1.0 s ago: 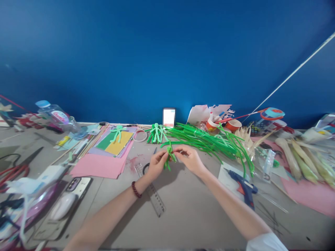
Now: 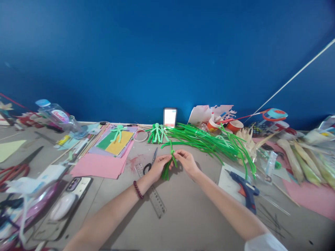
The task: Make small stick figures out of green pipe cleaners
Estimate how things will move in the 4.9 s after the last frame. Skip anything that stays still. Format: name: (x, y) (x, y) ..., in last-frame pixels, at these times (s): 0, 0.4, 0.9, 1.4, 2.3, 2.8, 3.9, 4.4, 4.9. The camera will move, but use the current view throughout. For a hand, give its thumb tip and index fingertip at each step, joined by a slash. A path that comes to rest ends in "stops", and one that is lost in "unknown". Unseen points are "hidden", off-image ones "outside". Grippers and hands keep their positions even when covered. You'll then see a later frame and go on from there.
left hand: (172, 156)/(173, 163) (172, 156)/(172, 166) (173, 157)/(174, 160) (174, 159)/(174, 162) (176, 158)/(174, 162) (175, 158)/(174, 162) (171, 156)/(173, 156) (172, 156)/(172, 159) (175, 160)/(173, 162)

